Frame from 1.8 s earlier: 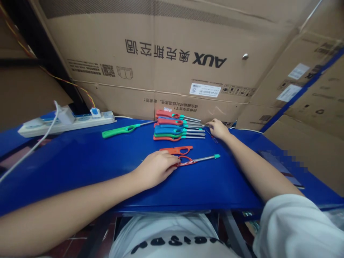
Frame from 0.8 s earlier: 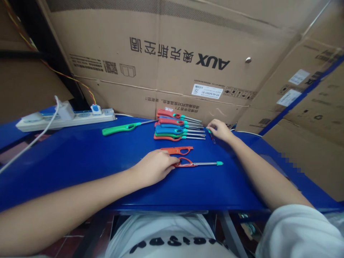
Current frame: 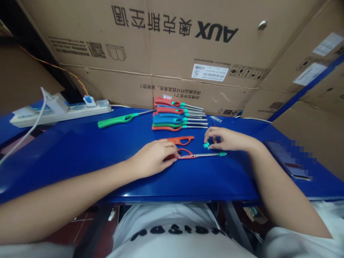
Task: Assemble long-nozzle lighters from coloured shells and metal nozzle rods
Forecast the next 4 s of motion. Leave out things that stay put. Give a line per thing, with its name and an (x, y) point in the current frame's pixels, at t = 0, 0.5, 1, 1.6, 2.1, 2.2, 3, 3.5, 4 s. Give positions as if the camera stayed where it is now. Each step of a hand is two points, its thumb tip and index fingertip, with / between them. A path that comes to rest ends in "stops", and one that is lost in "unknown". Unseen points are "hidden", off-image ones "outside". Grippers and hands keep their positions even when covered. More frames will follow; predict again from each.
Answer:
orange lighter body with metal nozzle: (187, 156) (187, 156) (184, 157) (180, 157) (180, 156) (180, 156) (179, 156) (186, 155) (188, 155)
teal plastic trigger: (206, 145) (195, 142) (183, 151) (178, 153) (177, 152) (177, 152) (178, 152) (184, 154) (184, 154)
left hand: (175, 159)/(178, 160) (178, 164)/(180, 162) (177, 162)/(177, 162) (174, 159)/(173, 156) (175, 159)/(174, 152) (175, 159)/(174, 152) (176, 159)/(176, 150) (173, 161)/(181, 153) (176, 159)/(184, 154)
right hand: (210, 146)/(205, 144) (198, 145)/(199, 146) (189, 154)/(190, 157) (185, 153)/(185, 157) (185, 154)/(185, 159) (185, 154)/(185, 158) (180, 155)/(180, 151) (221, 123)/(216, 118) (220, 123)/(217, 118)

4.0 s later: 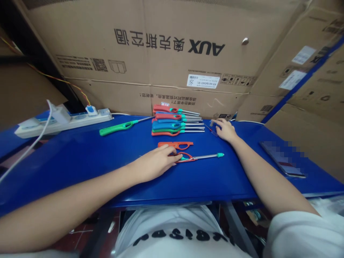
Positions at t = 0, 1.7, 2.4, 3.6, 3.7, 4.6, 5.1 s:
orange lighter body with metal nozzle: (187, 158) (174, 159) (179, 156) stops
small white and metal lighter part: (213, 122) (170, 142) (176, 145) (176, 149) (176, 149) (177, 146) (176, 146)
left hand: (176, 163)/(183, 158) (174, 144)/(171, 147) (175, 143)/(171, 150) (177, 146)/(172, 155) (177, 146)/(172, 155) (176, 143)/(172, 152) (177, 145)/(172, 150)
right hand: (216, 126)/(213, 122) (179, 159)/(181, 160) (182, 152)/(179, 151) (182, 153)/(180, 147) (181, 153)/(180, 147) (182, 152)/(183, 146) (181, 152)/(178, 151)

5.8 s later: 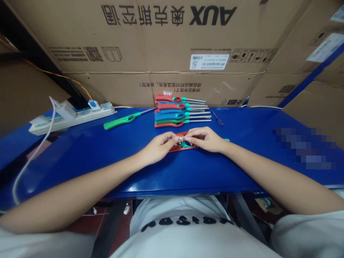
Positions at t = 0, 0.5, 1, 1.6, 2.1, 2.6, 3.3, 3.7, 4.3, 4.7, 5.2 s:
orange lighter body with metal nozzle: (183, 147) (183, 147) (183, 147) (183, 147) (183, 147) (183, 147) (189, 143) (189, 143) (187, 144) stops
left hand: (181, 137)/(177, 144) (182, 141)/(178, 147) (183, 137)/(178, 145) (183, 139)/(182, 145) (183, 137)/(183, 144) (184, 137)/(183, 142) (180, 143)/(177, 144) (179, 145)/(178, 144) stops
right hand: (186, 141)/(184, 143) (185, 142)/(184, 146) (184, 138)/(186, 141) (182, 139)/(185, 142) (182, 140)/(186, 140) (183, 136)/(185, 139) (189, 129)/(189, 134) (189, 129)/(189, 133) (186, 137)/(185, 135) (184, 141)/(183, 133) (183, 142)/(183, 133)

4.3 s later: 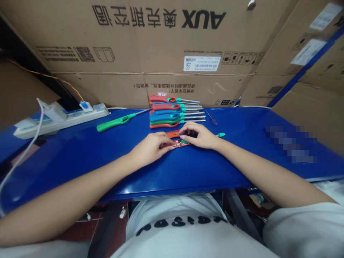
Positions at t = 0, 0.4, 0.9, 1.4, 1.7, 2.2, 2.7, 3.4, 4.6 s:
left hand: (174, 147)/(176, 145) (173, 146)/(177, 145) (174, 146)/(175, 145) (172, 146)/(174, 145) (176, 150)/(181, 143) (171, 150)/(186, 145) stops
right hand: (181, 137)/(180, 135) (179, 141)/(178, 134) (179, 143)/(178, 133) (183, 133)/(184, 131) (193, 141)/(190, 138) (191, 144)/(190, 143) stops

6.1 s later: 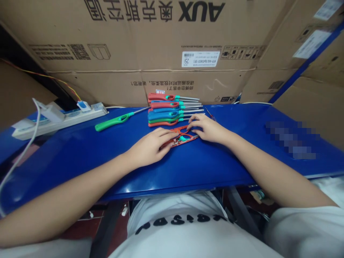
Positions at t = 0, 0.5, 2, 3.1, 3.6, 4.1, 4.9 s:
orange lighter body with metal nozzle: (184, 141) (181, 142) (181, 141) (180, 134) (177, 127) (179, 131) (179, 135)
orange shell cover half: (178, 130) (176, 131) (178, 139) (176, 133) (172, 128) (174, 132) (175, 135)
teal plastic trigger: (183, 138) (183, 138) hidden hidden hidden (176, 132) (178, 135)
teal nozzle collar: hidden hidden hidden (223, 125) (209, 119) (196, 129) (191, 132)
left hand: (173, 144)/(181, 136) (169, 138)/(175, 128) (170, 146)/(168, 143) (172, 140)/(174, 137) (168, 134)/(168, 133) (168, 137)/(173, 130) (171, 141)/(175, 134)
right hand: (193, 130)/(188, 132) (186, 126)/(185, 125) (186, 141)/(185, 139) (186, 133)/(186, 133) (203, 123)/(205, 123) (194, 133)/(190, 132) (192, 134)/(191, 135)

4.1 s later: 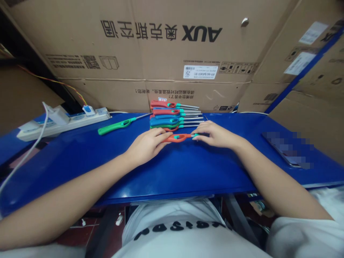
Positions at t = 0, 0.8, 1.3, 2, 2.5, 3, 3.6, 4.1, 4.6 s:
orange lighter body with metal nozzle: (180, 138) (179, 141) (184, 144) (184, 145) (186, 148) (189, 157) (189, 157) (193, 151) (193, 151)
orange shell cover half: (175, 138) (176, 141) (180, 145) (178, 145) (179, 148) (185, 158) (185, 158) (188, 152) (188, 152)
teal plastic trigger: (177, 138) (178, 141) (186, 144) (185, 143) (187, 147) (194, 154) (195, 154) (197, 150) (197, 150)
small red-handled screwdriver: (209, 122) (209, 122) (209, 122) (209, 122) (210, 123) (151, 140) (144, 135) (178, 124) (179, 123)
teal nozzle collar: (196, 135) (191, 138) (197, 141) (197, 142) (200, 146) hidden hidden hidden hidden
left hand: (169, 142)/(174, 136) (172, 147)/(175, 140) (175, 153)/(176, 142) (170, 148)/(171, 145) (171, 151)/(174, 142) (178, 169)/(179, 157) (180, 170)/(181, 160) (176, 143)/(174, 136) (173, 140)/(171, 140)
right hand: (194, 140)/(190, 138) (192, 140)/(191, 141) (196, 144)/(199, 146) (195, 146)/(200, 146) (212, 128)/(212, 122) (174, 132)/(174, 132) (172, 126)/(172, 128) (193, 107)/(192, 117) (193, 107)/(191, 118)

